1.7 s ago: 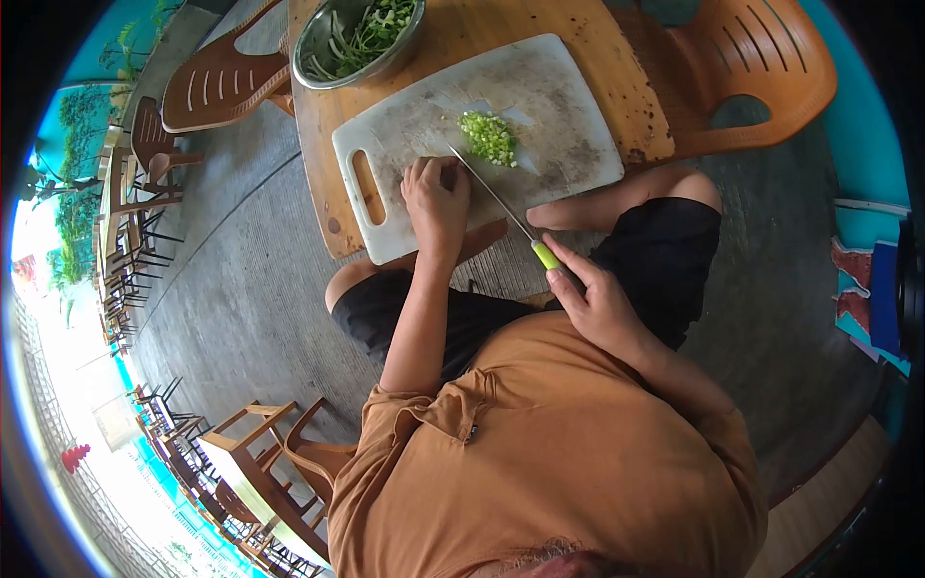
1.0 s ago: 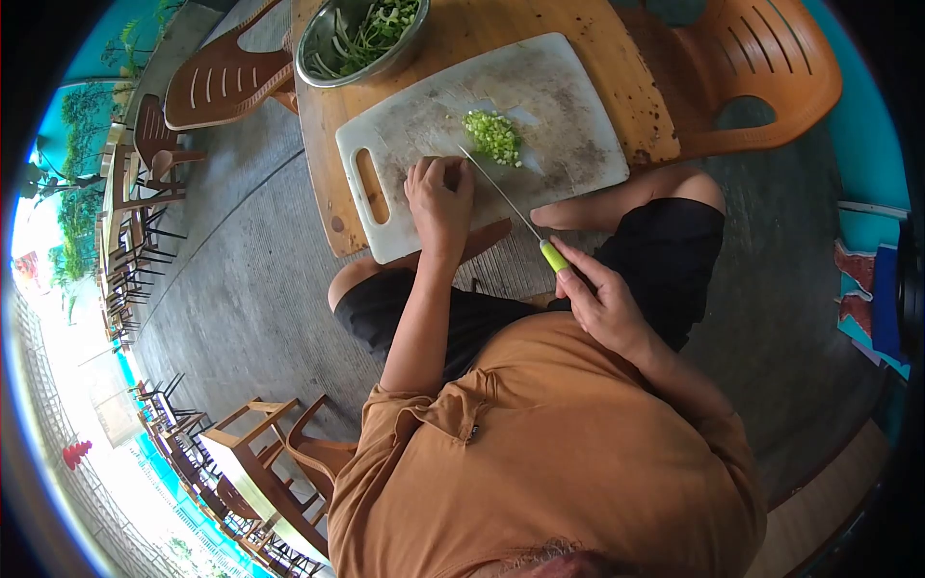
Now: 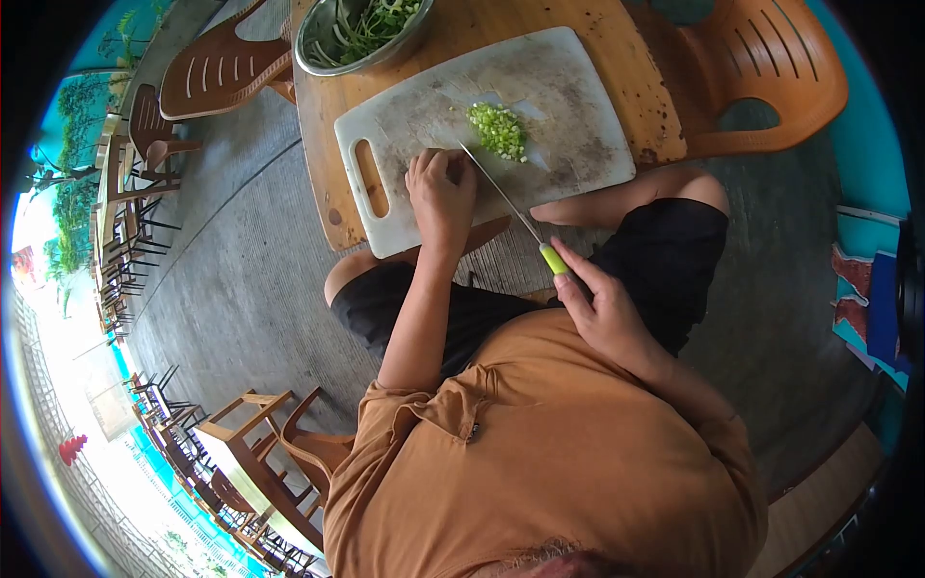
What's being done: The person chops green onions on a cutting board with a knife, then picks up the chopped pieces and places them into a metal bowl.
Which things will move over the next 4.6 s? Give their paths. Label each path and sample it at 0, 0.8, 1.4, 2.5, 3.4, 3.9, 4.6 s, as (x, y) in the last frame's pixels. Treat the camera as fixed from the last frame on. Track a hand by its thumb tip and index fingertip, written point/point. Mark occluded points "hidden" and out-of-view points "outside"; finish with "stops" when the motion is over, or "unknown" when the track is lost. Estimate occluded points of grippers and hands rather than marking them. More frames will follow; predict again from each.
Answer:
kitchen knife with green handle: (520, 217) (512, 210) (530, 200) (551, 196) (544, 182) (554, 181) (567, 70)
short green onion stalk pieces: hidden hidden (461, 163) hidden hidden hidden (381, 91)
left hand: (465, 158)/(461, 154) (465, 156)/(458, 152) (477, 151)/(469, 147) (471, 132)/(470, 127) (456, 139)/(440, 124) (467, 107)/(431, 92) (379, 72)/(372, 67)
right hand: (555, 277)/(552, 239) (547, 271)/(546, 232) (564, 259)/(559, 225) (586, 257)/(572, 222) (574, 250)/(573, 204) (590, 253)/(587, 211) (588, 137)/(598, 97)

